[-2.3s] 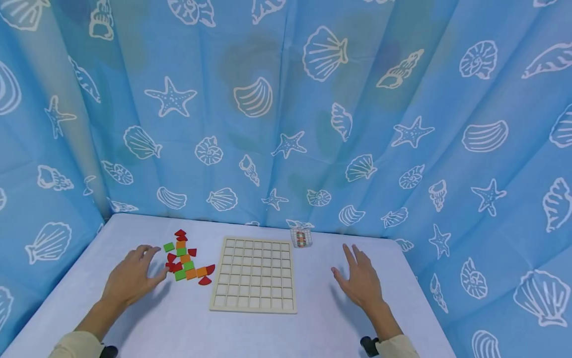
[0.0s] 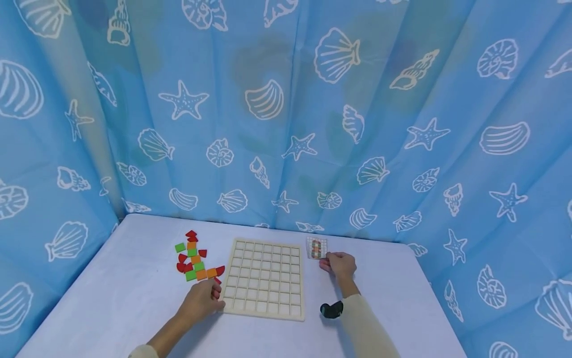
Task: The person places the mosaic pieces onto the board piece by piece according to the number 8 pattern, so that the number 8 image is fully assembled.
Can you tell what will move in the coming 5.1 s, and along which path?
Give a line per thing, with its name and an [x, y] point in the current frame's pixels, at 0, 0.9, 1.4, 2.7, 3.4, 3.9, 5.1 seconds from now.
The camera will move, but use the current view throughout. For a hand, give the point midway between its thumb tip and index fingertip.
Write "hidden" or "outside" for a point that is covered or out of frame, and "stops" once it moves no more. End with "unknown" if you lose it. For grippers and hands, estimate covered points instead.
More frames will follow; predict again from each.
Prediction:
left hand: [231, 294] [231, 294] [232, 295] [214, 260] [196, 244] [202, 254] [193, 250]
right hand: [332, 251] [317, 262] [304, 285] [304, 290] stops

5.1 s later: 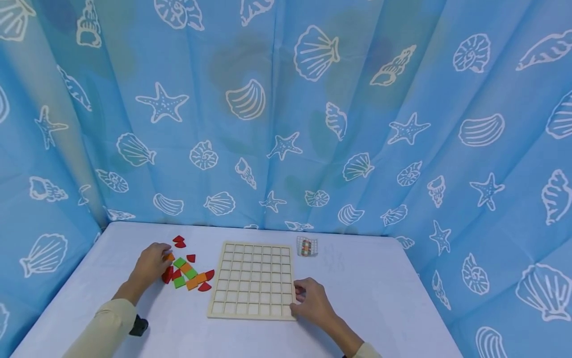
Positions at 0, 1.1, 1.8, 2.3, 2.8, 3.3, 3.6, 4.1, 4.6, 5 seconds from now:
orange square mosaic tile: [170, 258] [188, 252] [218, 259] [246, 258] [257, 256] stops
left hand: [181, 255] [200, 251] [228, 256] [255, 254] [265, 253] [265, 256] [264, 253] [263, 252] [261, 247] [225, 234]

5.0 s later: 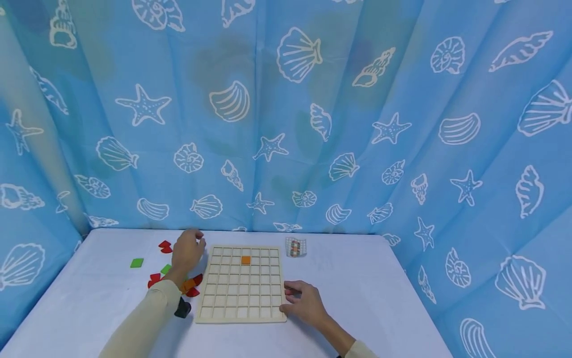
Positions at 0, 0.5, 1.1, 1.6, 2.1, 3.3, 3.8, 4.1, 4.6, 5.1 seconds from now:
red quarter-circle mosaic tile: [166, 250] [168, 249] [168, 248] [167, 248] [168, 247] [182, 246] [208, 254] [219, 258] [232, 258] [236, 259]
left hand: [213, 237] [178, 247] [177, 246] [174, 246] [177, 245] [194, 243] [219, 250] [229, 252] [242, 254] [245, 255]

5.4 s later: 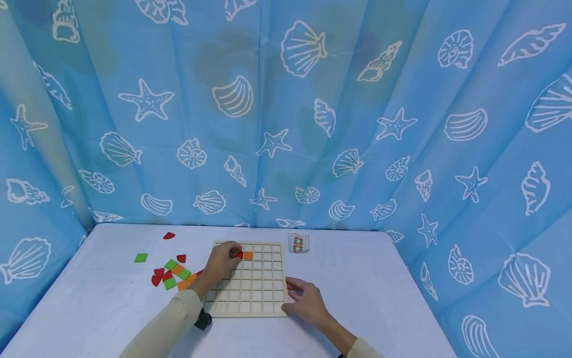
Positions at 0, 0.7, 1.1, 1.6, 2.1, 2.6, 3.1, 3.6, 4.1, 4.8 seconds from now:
green square mosaic tile: [141, 258] [141, 258] [141, 258] [140, 256] [142, 258] [144, 258] [146, 258] [170, 255] [204, 261] [234, 264]
left hand: [248, 251] [225, 244] [185, 247] [157, 252] [156, 255] [156, 255] [158, 254] [182, 250] [214, 254] [242, 257]

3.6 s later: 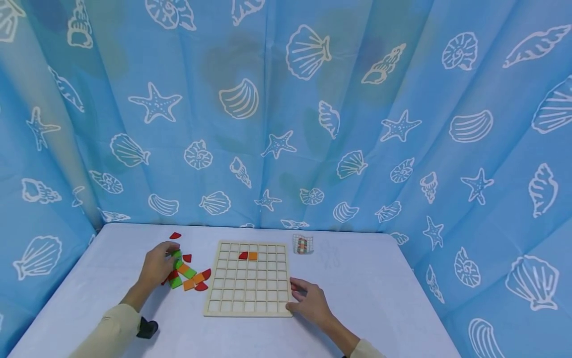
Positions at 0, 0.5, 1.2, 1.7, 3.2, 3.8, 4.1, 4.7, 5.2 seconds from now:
green square mosaic tile: [176, 255] [210, 261] [238, 264] stops
red quarter-circle mosaic tile: [188, 258] [188, 258] [188, 258] [188, 258] hidden [190, 256] [194, 257] [196, 256] [214, 257]
left hand: [188, 250] [219, 254] [247, 257] [247, 256] [210, 251] [205, 253] [209, 253] [209, 254] [226, 254]

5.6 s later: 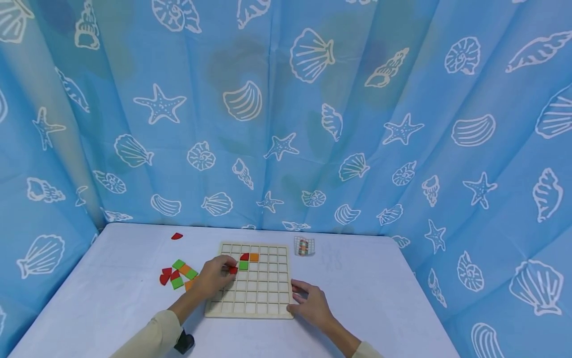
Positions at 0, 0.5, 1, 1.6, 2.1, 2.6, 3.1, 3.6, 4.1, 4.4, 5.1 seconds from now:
red quarter-circle mosaic tile: [233, 270] [241, 273] [243, 274] [244, 275] [244, 275] [244, 275] [244, 275] [244, 275] [244, 275] [244, 275] hidden
orange square mosaic tile: [199, 280] [199, 280] [199, 280] hidden hidden [201, 278] [199, 276] [200, 275] [207, 271] [219, 269] [252, 277]
left hand: [244, 266] [252, 269] [251, 268] [237, 264] [216, 269] [214, 273] [211, 271] [211, 270] [218, 266] [230, 265] [261, 272]

